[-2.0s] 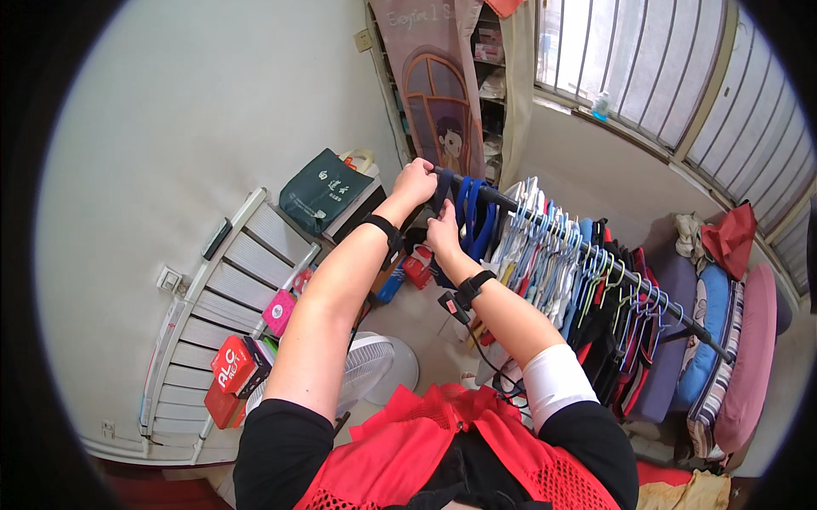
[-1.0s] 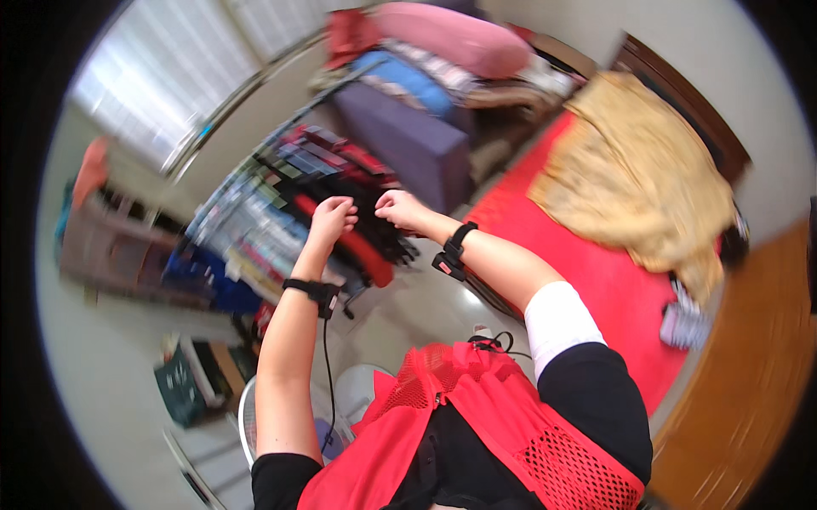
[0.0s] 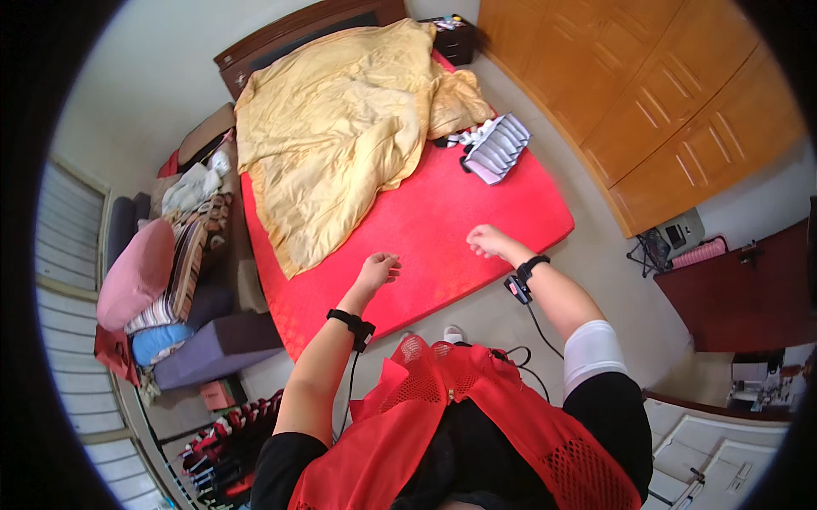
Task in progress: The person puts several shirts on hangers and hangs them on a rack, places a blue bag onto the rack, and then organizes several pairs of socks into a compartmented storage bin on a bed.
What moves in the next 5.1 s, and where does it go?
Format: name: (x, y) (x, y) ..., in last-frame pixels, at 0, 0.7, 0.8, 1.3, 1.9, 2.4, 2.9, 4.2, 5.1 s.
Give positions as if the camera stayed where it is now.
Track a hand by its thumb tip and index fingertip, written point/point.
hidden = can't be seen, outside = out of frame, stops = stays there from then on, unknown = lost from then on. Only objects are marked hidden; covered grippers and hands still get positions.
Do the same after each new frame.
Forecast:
gray compartmented storage bin: (497, 149) (497, 149) (497, 149) (502, 147) (499, 167) (481, 207) (469, 220) stops
cream rolled socks: hidden hidden hidden hidden hidden (501, 128) (501, 128) (497, 128) (515, 160)
cream rolled socks: hidden hidden hidden hidden hidden (500, 124) (500, 124) (497, 126) (510, 150)
left hand: (395, 253)/(398, 258) (467, 184)/(459, 178) (476, 175)/(468, 168) (486, 161)/(479, 152) (501, 204)/(488, 194) (504, 241)/(488, 241) (505, 238)/(489, 247) (502, 139)/(488, 139) (516, 167)/(507, 169)
right hand: (465, 239)/(466, 242) (512, 192)/(509, 192) (514, 185)/(512, 182) (505, 175)/(505, 175) (525, 188)/(521, 186) (511, 205)/(503, 200) (498, 206)/(489, 202) (500, 140)/(491, 135) (512, 160)/(502, 163)

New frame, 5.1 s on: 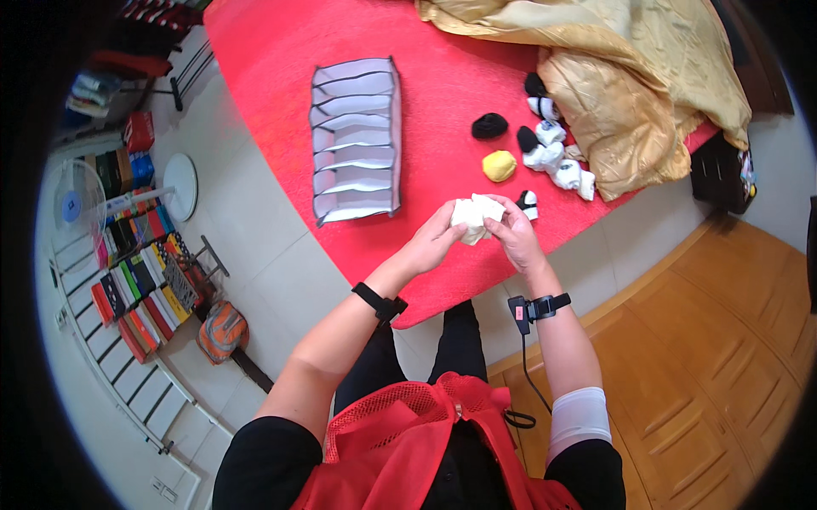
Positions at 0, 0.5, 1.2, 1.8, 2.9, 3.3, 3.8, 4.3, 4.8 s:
cream rolled socks: (467, 222) (331, 209) (349, 203) (350, 197) (341, 199) stops
cream rolled socks: (489, 209) (369, 198) (357, 202) (358, 197) (381, 196) stops
beige rolled socks: (574, 153) (574, 153) (574, 153) (574, 153) (574, 153) (574, 153) (567, 157) (559, 161) (550, 166)
white rolled socks: (536, 159) (536, 159) (536, 159) (536, 159) (536, 159) (536, 159) (529, 159) (506, 185) hidden
white rolled socks with pink mark: (553, 154) (553, 154) (553, 154) (553, 154) (553, 154) (553, 154) (538, 137) (524, 173) hidden
white rolled socks with dark logo: (567, 175) (567, 175) (567, 175) (567, 175) (567, 175) (567, 175) (543, 182) (554, 185) (566, 188)
black and white rolled socks: (543, 107) (543, 107) (543, 107) (543, 107) (543, 107) (537, 110) (530, 112) (509, 123) (508, 127)
white rolled socks with blue logo: (550, 133) (550, 133) (550, 133) (550, 133) (550, 133) (536, 139) (518, 147) (498, 156) (496, 150)
black rolled socks: (535, 84) (535, 84) (535, 84) (535, 84) (535, 84) (535, 84) (519, 82) (505, 102) (505, 103)
left hand: (467, 226)/(469, 207) (343, 216)/(336, 200) (348, 207)/(346, 201) (342, 203)/(347, 196) (563, 186)/(565, 166) (570, 126)/(583, 117) (526, 121)/(536, 98) (503, 147)/(505, 133) (539, 171)/(550, 156)
right hand: (485, 218)/(483, 198) (391, 206)/(386, 188) (381, 199)/(380, 198) (376, 200)/(381, 203) (575, 200)/(597, 190) (584, 168)/(593, 151) (541, 144)/(545, 123) (525, 176)/(523, 154) (579, 195)/(587, 177)

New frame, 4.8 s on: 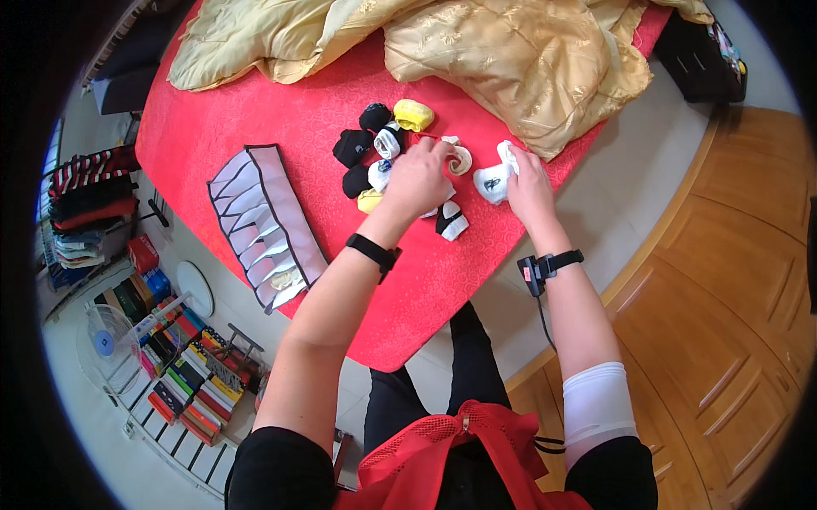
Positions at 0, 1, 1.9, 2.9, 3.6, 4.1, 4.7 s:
beige rolled socks: (457, 158) (475, 139) (304, 272) (300, 268) (269, 284) stops
off-white rolled socks: (509, 156) (514, 161) (317, 261) (290, 275) stops
left hand: (440, 173)/(447, 148) (473, 150)/(464, 142) (287, 282)/(288, 269) (290, 286)/(290, 278) (293, 284)/(293, 280) (397, 249)/(395, 225) (424, 212)/(419, 198)
right hand: (514, 173)/(515, 146) (516, 168)/(519, 152) (318, 271)/(315, 248) (298, 274)/(297, 272) (349, 264)/(339, 254) (474, 221)/(481, 200) (442, 191)/(442, 171)

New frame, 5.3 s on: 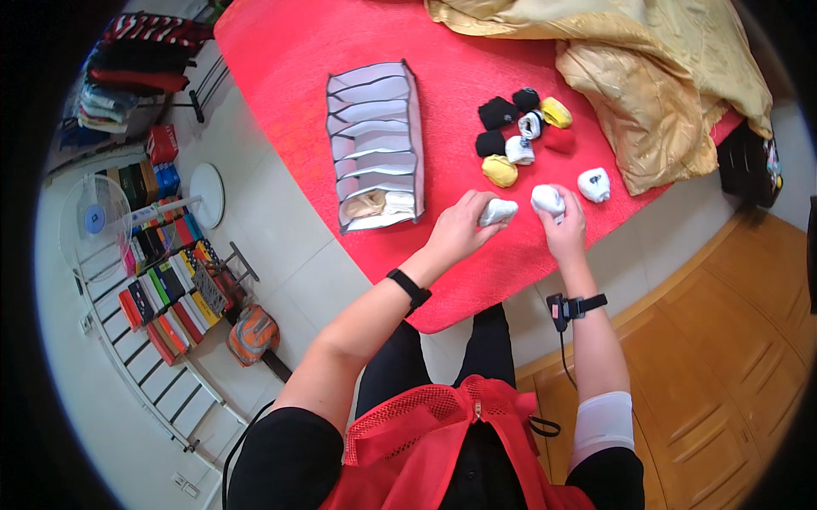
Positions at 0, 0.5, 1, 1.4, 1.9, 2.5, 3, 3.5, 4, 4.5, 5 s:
white rolled socks: (498, 212) (342, 193) (358, 185) (371, 182) (382, 180) hidden hidden (369, 177) stops
white rolled socks with pink mark: (548, 200) (419, 186) (381, 184) (382, 182) (389, 177) (393, 177) stops
left hand: (500, 225)/(495, 201) (345, 205)/(333, 182) (354, 198)/(349, 178) (365, 196)/(358, 186) (373, 192)/(366, 181) (377, 205)/(370, 183) (387, 185)/(379, 183) (486, 219)/(481, 209) (516, 157)/(507, 139) (537, 136)/(524, 117) (537, 133)/(534, 120)
right hand: (542, 208)/(555, 185) (422, 197)/(428, 172) (391, 192)/(381, 172) (397, 192)/(388, 170) (403, 179)/(399, 173) (398, 181)/(401, 179) (428, 186)/(426, 178) (570, 224)/(579, 214) (559, 221)/(573, 206) (537, 214)/(556, 199) (541, 214)/(557, 208)

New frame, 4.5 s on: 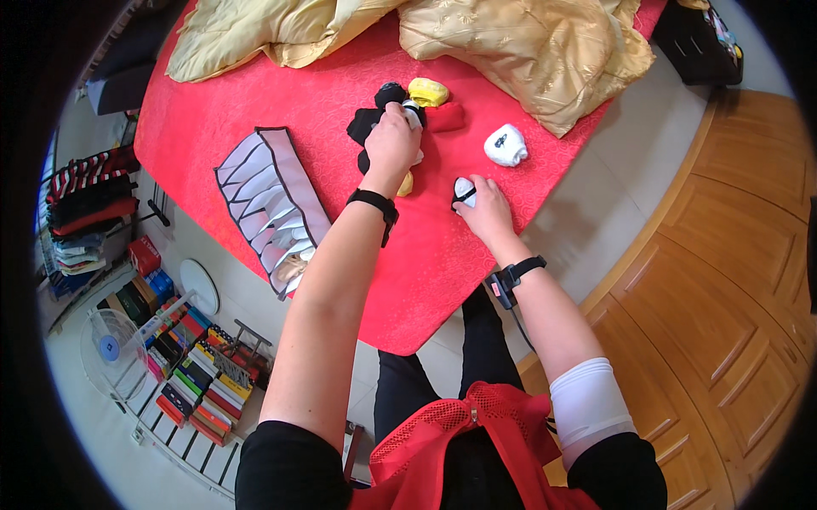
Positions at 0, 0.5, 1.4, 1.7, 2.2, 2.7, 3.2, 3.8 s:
black and white rolled socks: (465, 193) (469, 197) (358, 223) (275, 234) (281, 231) (286, 221) (289, 217) (293, 212)
black and white rolled socks: (412, 115) (419, 112) (314, 254) (256, 262) (260, 244) (275, 227) (285, 221) (278, 223)
left hand: (420, 125)/(400, 113) (416, 123)/(407, 112) (317, 266)/(309, 250) (261, 272)/(250, 262) (262, 254)/(252, 240) (269, 235)/(267, 226) (284, 235)/(282, 232) (282, 240)/(281, 235)
right hand: (459, 204)/(475, 179) (461, 204)/(477, 189) (362, 229)/(365, 209) (295, 234)/(285, 217) (296, 230)/(291, 214) (305, 215)/(300, 208) (306, 213)/(308, 211) (306, 221)/(308, 216)

